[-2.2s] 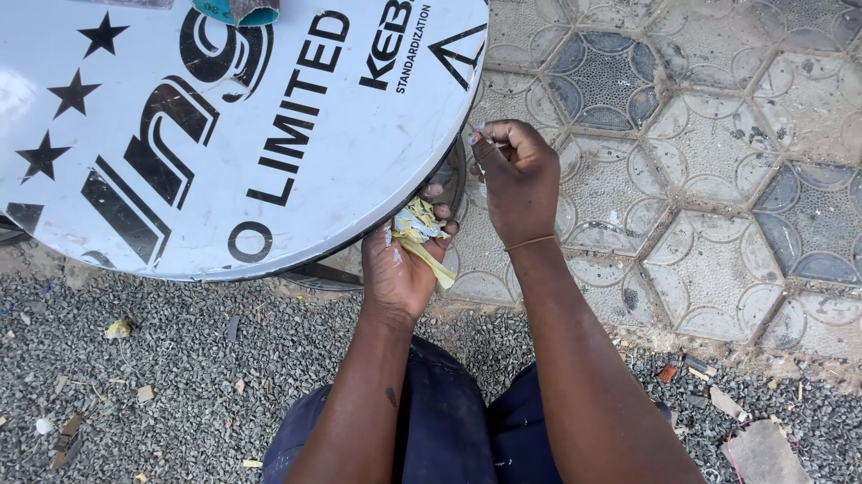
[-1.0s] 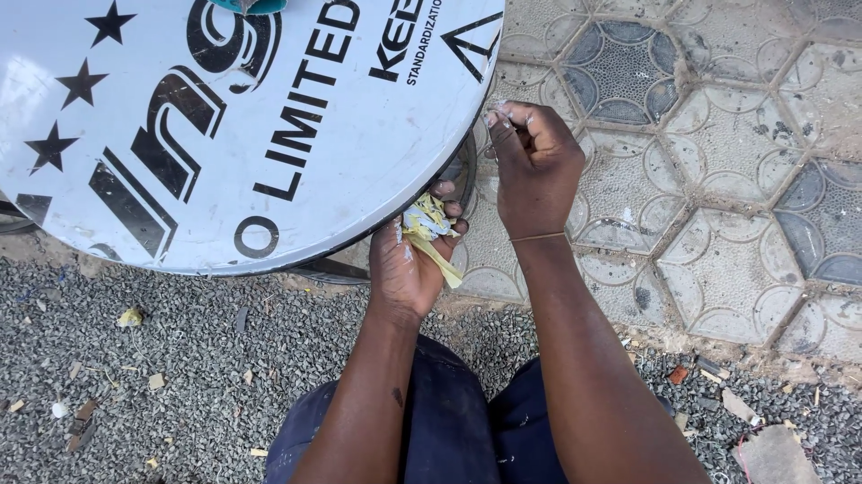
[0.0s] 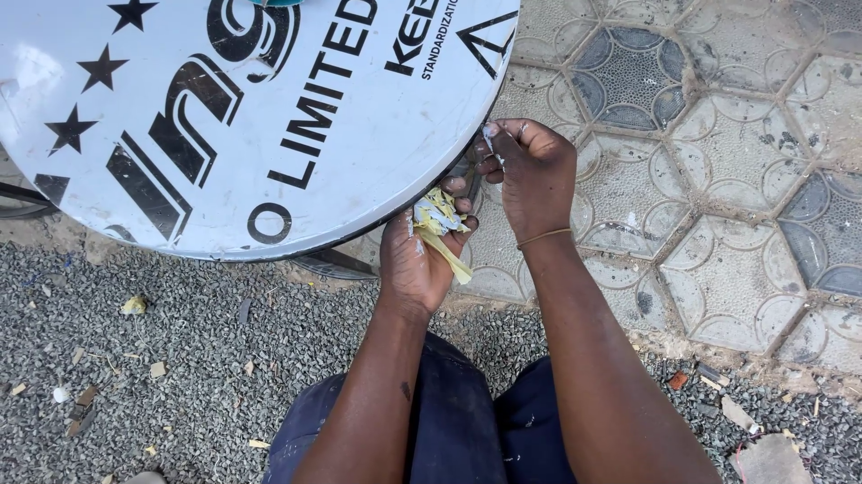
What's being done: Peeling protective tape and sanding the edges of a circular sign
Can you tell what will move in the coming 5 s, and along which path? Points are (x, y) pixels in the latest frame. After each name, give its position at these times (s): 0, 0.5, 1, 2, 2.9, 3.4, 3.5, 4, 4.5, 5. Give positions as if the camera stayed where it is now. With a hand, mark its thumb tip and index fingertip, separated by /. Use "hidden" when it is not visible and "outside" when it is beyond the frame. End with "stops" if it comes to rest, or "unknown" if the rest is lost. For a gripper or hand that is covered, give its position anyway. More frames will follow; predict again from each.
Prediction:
crumpled yellow masking tape: (438, 218) (431, 224) (422, 251) (366, 312) (315, 327) (346, 308) (342, 309) (332, 309) (313, 320) (326, 316)
left hand: (422, 190)/(444, 175) (422, 196)/(443, 192) (390, 218)/(428, 234) (314, 289)/(331, 295) (230, 264)/(235, 266) (232, 266)/(230, 267) (231, 266)/(230, 267) (270, 256)/(267, 266) (244, 254)/(245, 261) (281, 249)/(281, 255)
right hand: (491, 127)/(483, 139) (469, 150)/(472, 170) (443, 187)/(444, 196) (357, 333)/(356, 313) (296, 337)/(298, 333) (329, 321)/(330, 314) (326, 320)/(328, 316) (311, 322)/(317, 312) (288, 334)/(293, 322) (307, 327)/(309, 319)

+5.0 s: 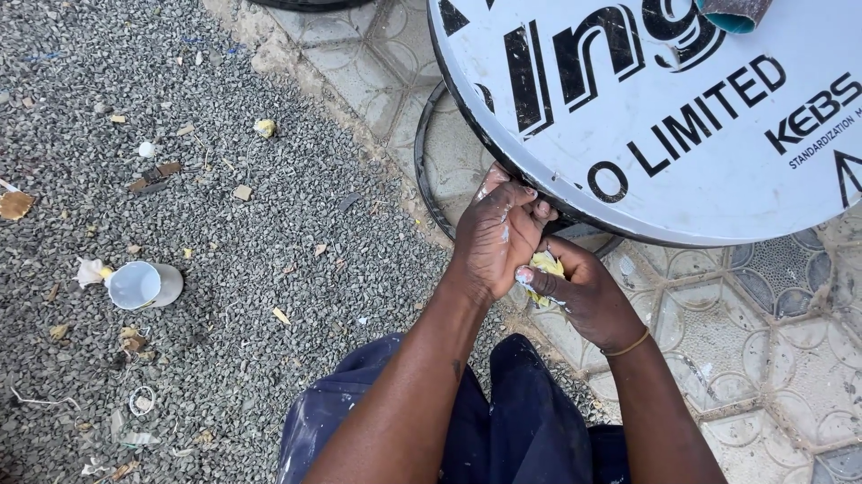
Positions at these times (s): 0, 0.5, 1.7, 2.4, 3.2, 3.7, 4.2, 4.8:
crumpled yellow masking tape: (544, 276) (548, 276) (530, 306) (523, 301) (522, 296) (531, 295) (519, 292) (522, 291)
right hand: (522, 272)/(519, 266) (519, 272)/(517, 264) (492, 310)/(524, 334) (487, 314)/(521, 330) (488, 305)/(514, 323) (500, 300)/(490, 306) (478, 303)/(488, 308) (476, 302)/(491, 304)

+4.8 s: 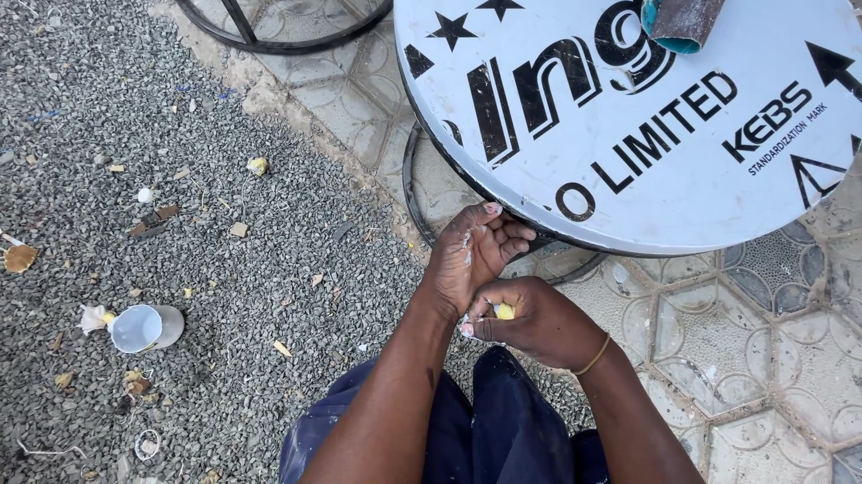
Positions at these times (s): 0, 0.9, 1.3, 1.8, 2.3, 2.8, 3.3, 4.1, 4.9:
crumpled yellow masking tape: (504, 312) (510, 311) (513, 312) (540, 296) (563, 312) (558, 293) (555, 290) (511, 330) (663, 111)
left hand: (494, 209)/(508, 213) (495, 210)/(499, 219) (496, 213)/(502, 217) (483, 201)/(500, 211) (503, 211)/(520, 212) (499, 207)/(521, 219) (448, 167)/(472, 184) (399, 148)/(406, 150) (605, 154)/(597, 99)
right hand: (461, 326)/(476, 327) (465, 325)/(480, 329) (467, 325)/(480, 329) (504, 300)/(507, 315) (562, 269)/(549, 279) (560, 260)/(559, 260) (560, 261)/(561, 257) (499, 290)/(505, 284) (700, 23)/(721, 20)

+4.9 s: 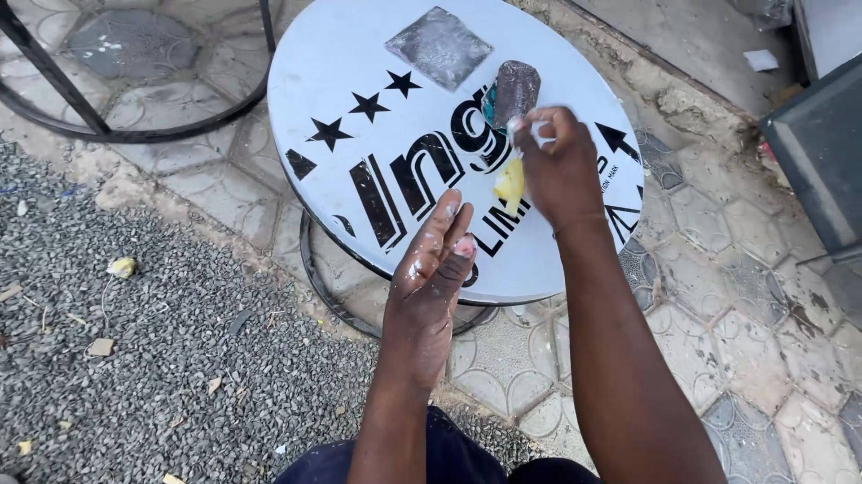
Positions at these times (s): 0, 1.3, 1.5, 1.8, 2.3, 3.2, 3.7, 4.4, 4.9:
curled brown sandpaper with teal backing: (513, 94) (417, 323) (418, 313) (427, 314) (435, 313) (418, 305) (419, 311) (438, 324) (435, 321)
left hand: (465, 242)/(453, 193) (377, 292)/(368, 286) (379, 298)/(378, 296) (383, 279)/(384, 282) (400, 287)/(399, 302) (370, 287)/(369, 290) (375, 290)/(374, 292) (396, 300)/(396, 303) (397, 304)/(397, 304)
right hand: (517, 123)/(532, 118) (464, 314)/(455, 304) (459, 312)/(450, 301) (452, 303)/(444, 292) (457, 313)/(451, 301) (455, 318)/(451, 302) (458, 322)/(455, 304) (456, 330)/(453, 308) (461, 334)/(458, 310)

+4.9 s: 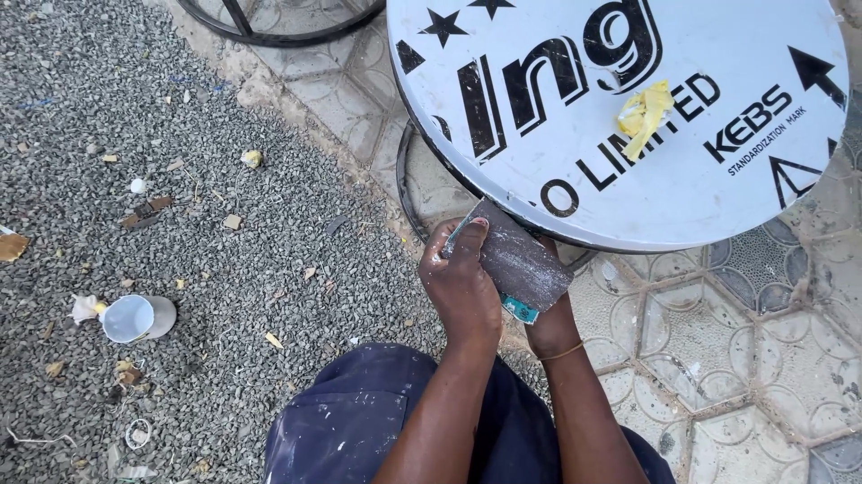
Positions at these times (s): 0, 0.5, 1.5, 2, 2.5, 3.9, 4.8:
curled brown sandpaper with teal backing: (515, 259) (519, 265) (517, 272) (484, 242) (505, 257) (532, 279) (470, 252)
left hand: (480, 226)/(479, 228) (485, 231)/(484, 231) (481, 238)/(478, 235) (441, 213)/(442, 213) (464, 223)/(466, 224) (496, 242)/(484, 237) (436, 218)/(440, 218)
right hand: (539, 283)/(542, 257) (505, 265)/(507, 228) (509, 280)/(508, 234) (501, 279)/(507, 235) (499, 281)/(508, 239) (515, 287)/(519, 256) (508, 276)/(504, 234)

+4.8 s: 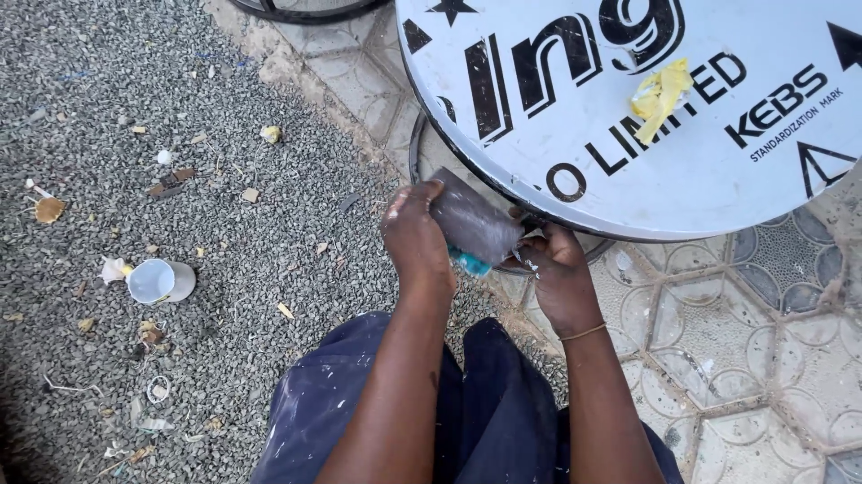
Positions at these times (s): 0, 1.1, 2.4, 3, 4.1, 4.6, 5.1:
curled brown sandpaper with teal backing: (473, 221) (526, 259) (521, 238) (520, 237) (511, 237) (505, 234) (505, 239)
left hand: (439, 185)/(444, 186) (438, 162)/(465, 172) (454, 171)/(474, 178) (454, 164)/(474, 170) (464, 181)/(484, 185) (461, 173)/(483, 166) (458, 175)/(478, 185)
right hand: (513, 251)/(511, 208) (496, 285)/(537, 237) (502, 237)/(523, 234) (506, 226)/(523, 237) (505, 227)/(516, 239) (516, 214)/(504, 230) (491, 236)/(509, 237)

